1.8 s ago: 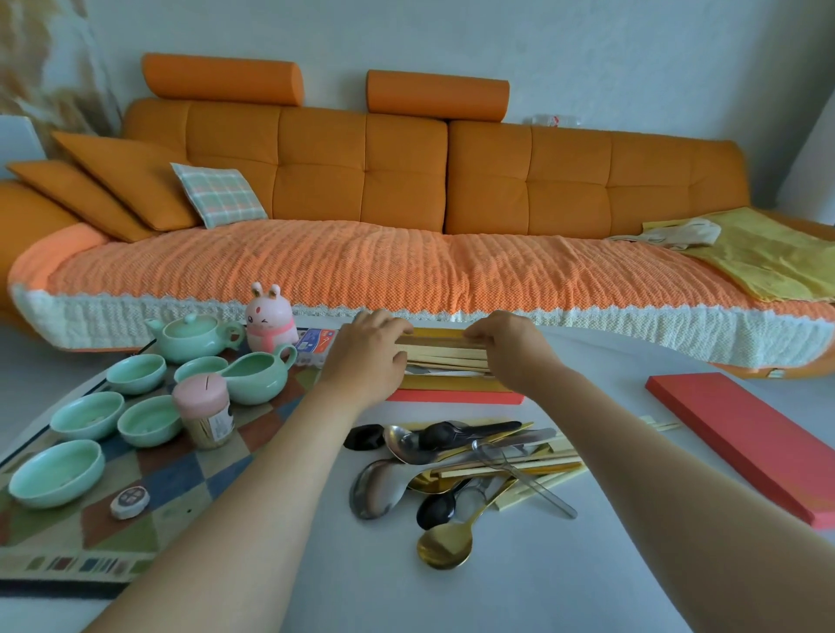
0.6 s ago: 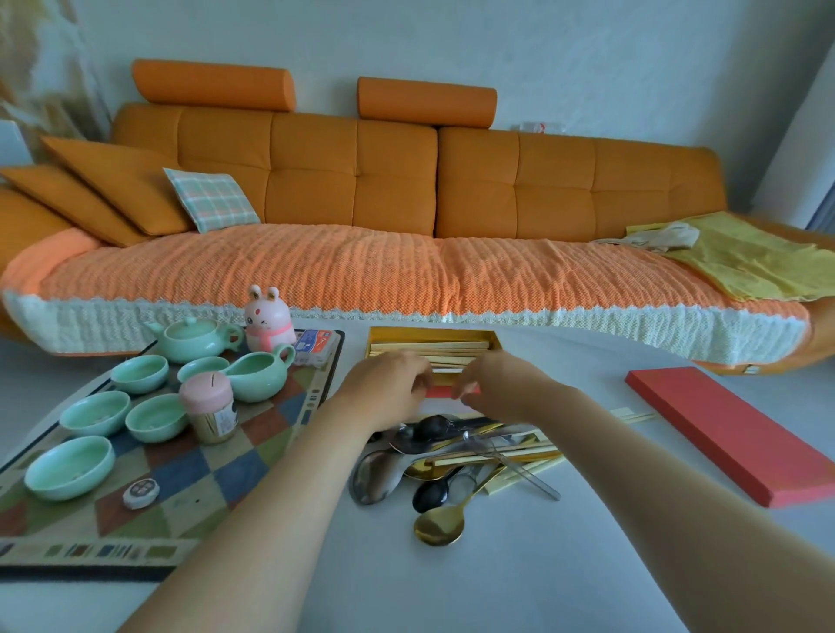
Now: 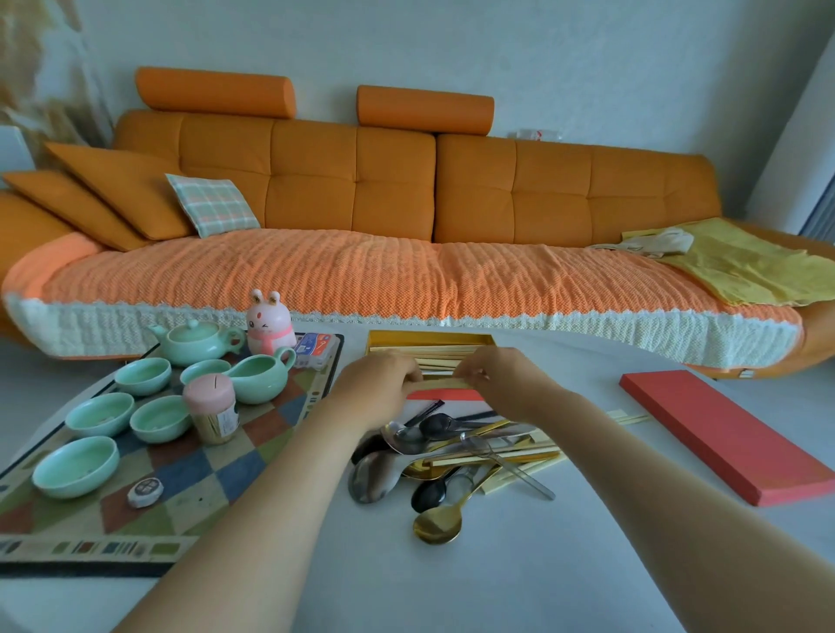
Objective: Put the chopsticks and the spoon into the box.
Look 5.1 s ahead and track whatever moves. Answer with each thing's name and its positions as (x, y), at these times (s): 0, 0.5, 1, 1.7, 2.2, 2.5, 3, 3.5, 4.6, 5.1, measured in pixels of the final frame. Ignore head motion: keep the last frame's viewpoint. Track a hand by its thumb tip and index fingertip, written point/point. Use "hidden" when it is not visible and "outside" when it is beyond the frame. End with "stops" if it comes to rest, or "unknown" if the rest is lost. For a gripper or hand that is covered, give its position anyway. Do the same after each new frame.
pair of wooden chopsticks: (441, 380) (437, 349) (431, 357) hidden hidden hidden hidden hidden hidden hidden
pair of wooden chopsticks: hidden hidden hidden hidden (524, 430) (528, 405) (448, 349) (439, 349) hidden hidden
left hand: (413, 378)/(419, 381) (404, 354)/(410, 336) (415, 356)/(414, 347) (506, 411)/(511, 402) (492, 406)/(497, 401) (514, 397)/(516, 396) (403, 347)/(410, 346) (423, 362)/(413, 354) (538, 425)/(537, 419) (531, 431)/(531, 408)
right hand: (467, 371)/(455, 375) (485, 338)/(466, 339) (459, 351)/(445, 352) (556, 406)/(523, 407) (556, 416)/(540, 420) (535, 395)/(524, 399) (499, 346)/(484, 348) (480, 342)/(462, 332) (569, 423)/(547, 422) (552, 423)/(531, 425)

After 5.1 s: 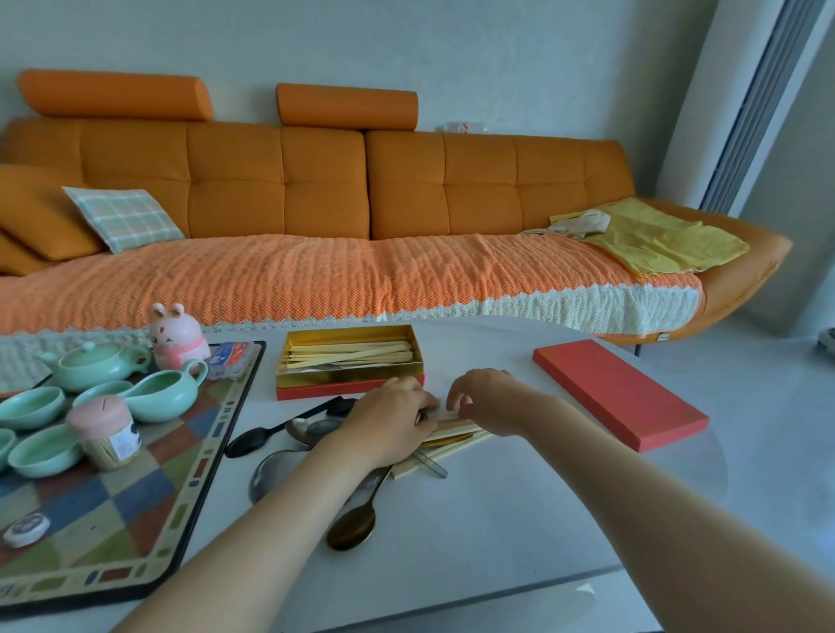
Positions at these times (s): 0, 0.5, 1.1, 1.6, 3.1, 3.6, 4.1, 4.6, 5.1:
pair of wooden chopsticks: (446, 415) (437, 372) (388, 293) (341, 341) (347, 347) hidden hidden hidden hidden
pair of wooden chopsticks: (420, 439) (420, 439) (420, 439) (420, 439) (420, 439) (420, 439) (406, 415) (363, 342) (347, 344)
left hand: (441, 413)/(443, 392) (407, 365)/(411, 371) (361, 348)/(365, 360) (301, 337)/(314, 330) (334, 357)/(335, 351) (396, 422)/(398, 417) (383, 413)/(382, 403) (324, 344)/(323, 346) (335, 356)/(329, 351)
right hand: (464, 402)/(446, 408) (440, 369)/(434, 365) (380, 324)/(368, 333) (368, 327)/(360, 332) (371, 346)/(362, 348) (419, 423)/(406, 426) (414, 406)/(408, 413) (413, 336)/(390, 338) (400, 336)/(370, 332)

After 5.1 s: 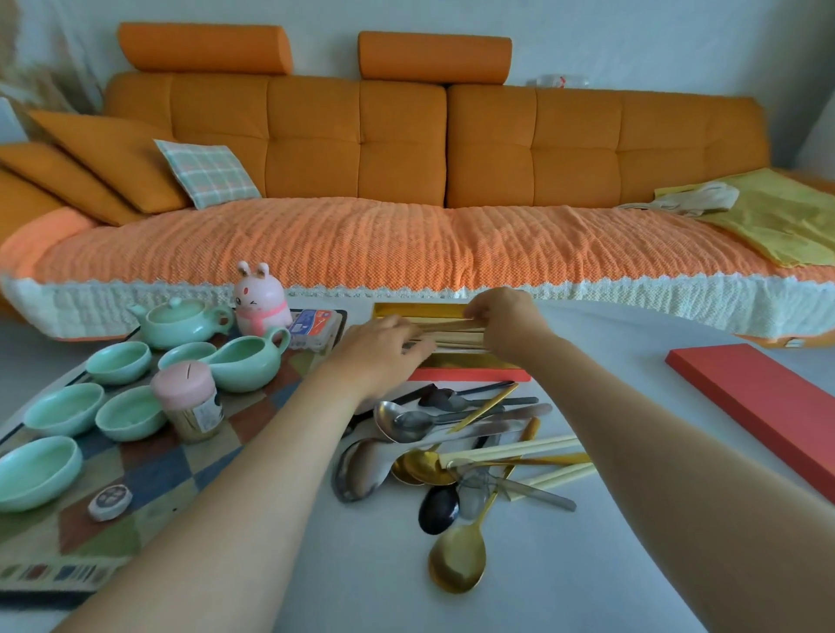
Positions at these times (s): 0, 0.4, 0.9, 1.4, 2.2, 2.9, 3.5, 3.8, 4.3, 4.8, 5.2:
pair of wooden chopsticks: (515, 450) (515, 450) (515, 450) (523, 446) (464, 283) (423, 304) (433, 331) (439, 326) hidden hidden hidden
left hand: (433, 338)/(420, 329) (431, 336)/(421, 336) (471, 351)/(461, 351) (508, 439)/(498, 434) (462, 324)/(474, 331) (390, 306)/(393, 296) (425, 333)/(419, 330) (435, 338)/(425, 319) (496, 408)/(490, 411) (508, 470)/(521, 465) (554, 480)/(546, 461)
right hand: (506, 320)/(467, 312) (473, 334)/(450, 339) (511, 357)/(487, 368) (544, 451)/(530, 443) (487, 319)/(474, 315) (474, 306)/(447, 305) (450, 331)/(434, 341) (469, 333)/(442, 329) (520, 433)/(509, 434) (568, 485)/(554, 475) (558, 476)/(556, 467)

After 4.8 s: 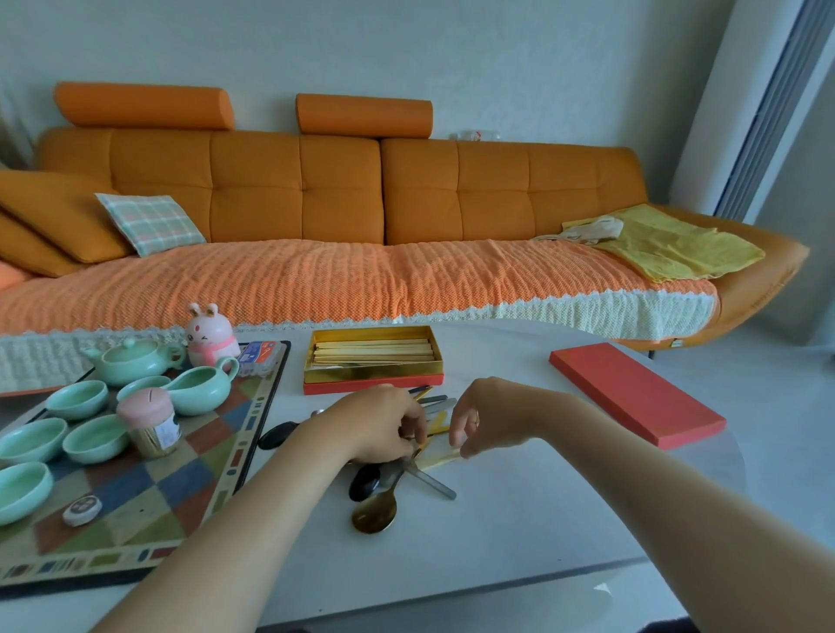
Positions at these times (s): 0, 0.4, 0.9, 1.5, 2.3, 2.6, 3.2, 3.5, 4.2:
pair of wooden chopsticks: (446, 457) (455, 448) (405, 302) (367, 304) (357, 352) (364, 349) hidden hidden hidden
left hand: (415, 447)/(425, 442) (446, 448)/(444, 438) (374, 336)/(375, 339) (325, 324)/(331, 319) (351, 356)/(352, 349) (349, 361)/(357, 353) (358, 389)/(365, 372) (367, 413)/(375, 412) (351, 418)/(363, 406)
right hand: (459, 452)/(450, 447) (452, 447)/(453, 442) (414, 342)/(417, 342) (403, 313)/(388, 309) (374, 348)/(368, 352) (402, 357)/(374, 361) (417, 384)/(385, 377) (413, 399)/(399, 412) (415, 388)/(412, 393)

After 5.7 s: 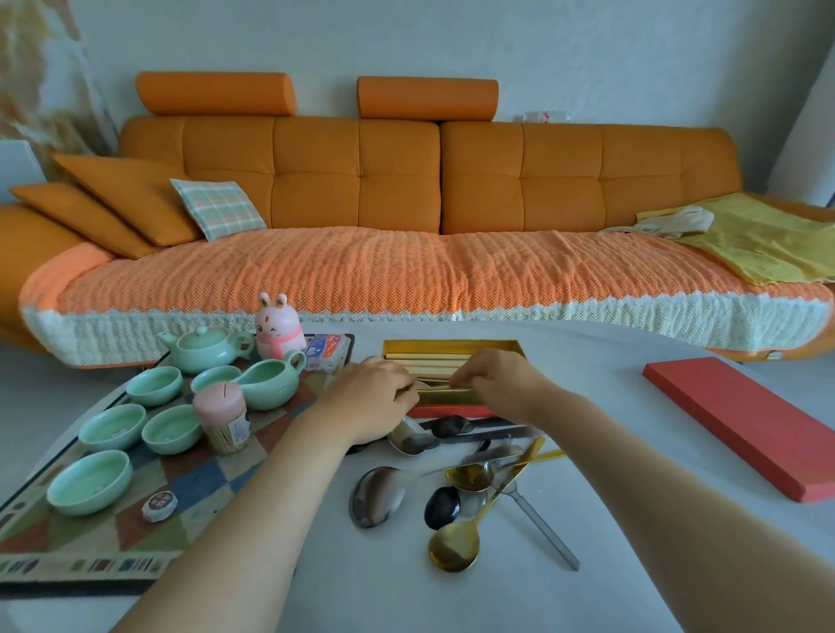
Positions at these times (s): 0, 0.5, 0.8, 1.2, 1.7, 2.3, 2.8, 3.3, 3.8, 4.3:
gold spoon: (506, 465) (506, 465) (506, 465) (498, 443) (435, 356) (439, 385) hidden hidden hidden hidden
silver spoon: (441, 439) (441, 439) (441, 439) (441, 439) (441, 439) (441, 439) (441, 439) (438, 437) (422, 385) (440, 359)
left hand: (416, 386)/(417, 378) (442, 405)/(454, 399) (463, 490)/(482, 477) (467, 430)/(475, 436) (383, 341)/(392, 339) (414, 387)/(416, 387) (374, 390)/(422, 391) (402, 430)/(415, 432) (375, 362)/(386, 363) (393, 348)/(399, 325)
right hand: (477, 378)/(449, 386) (486, 420)/(467, 435) (500, 464)/(490, 468) (503, 449)/(500, 449) (489, 354)/(466, 357) (470, 374)/(450, 386) (479, 385)/(450, 385) (459, 431)/(452, 435) (464, 388)/(449, 392) (488, 354)/(459, 357)

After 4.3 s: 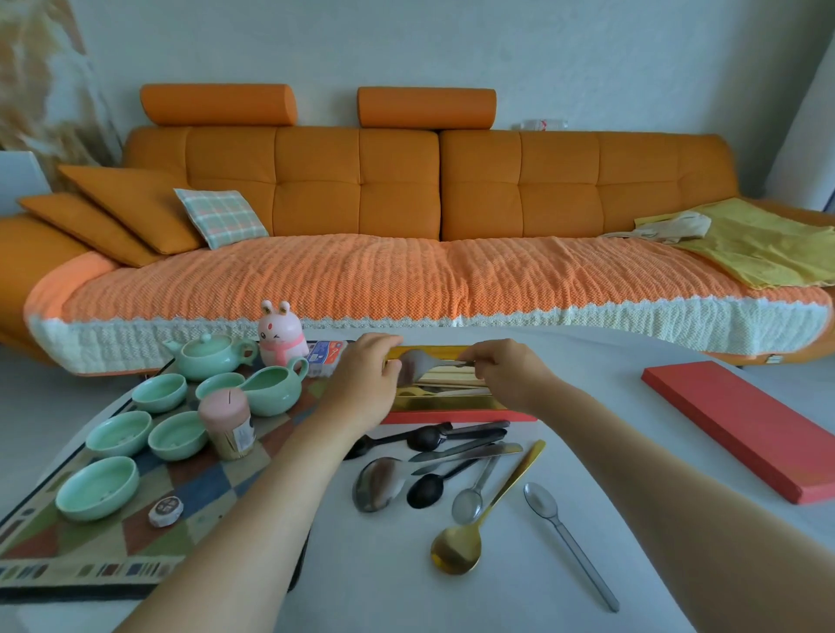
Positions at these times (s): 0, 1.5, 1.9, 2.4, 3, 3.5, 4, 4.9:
large silver spoon: (415, 470) (396, 486) (410, 434) (432, 363) (433, 378) (450, 379) stops
black plastic spoon: (450, 436) (450, 436) (450, 436) (450, 436) (450, 436) (450, 436) (460, 448) (439, 385)
left hand: (394, 354)/(400, 331) (411, 482)/(408, 454) (412, 434)/(411, 425) (412, 381)/(413, 348) (423, 387)/(419, 361) (438, 397)/(443, 371) (431, 443)/(442, 424) (405, 375)/(417, 376)
right hand: (488, 359)/(459, 362) (438, 451)/(435, 465) (449, 426)/(438, 442) (474, 360)/(449, 363) (475, 369)/(451, 375) (489, 389)/(468, 389) (472, 432)/(460, 436) (468, 382)/(460, 382)

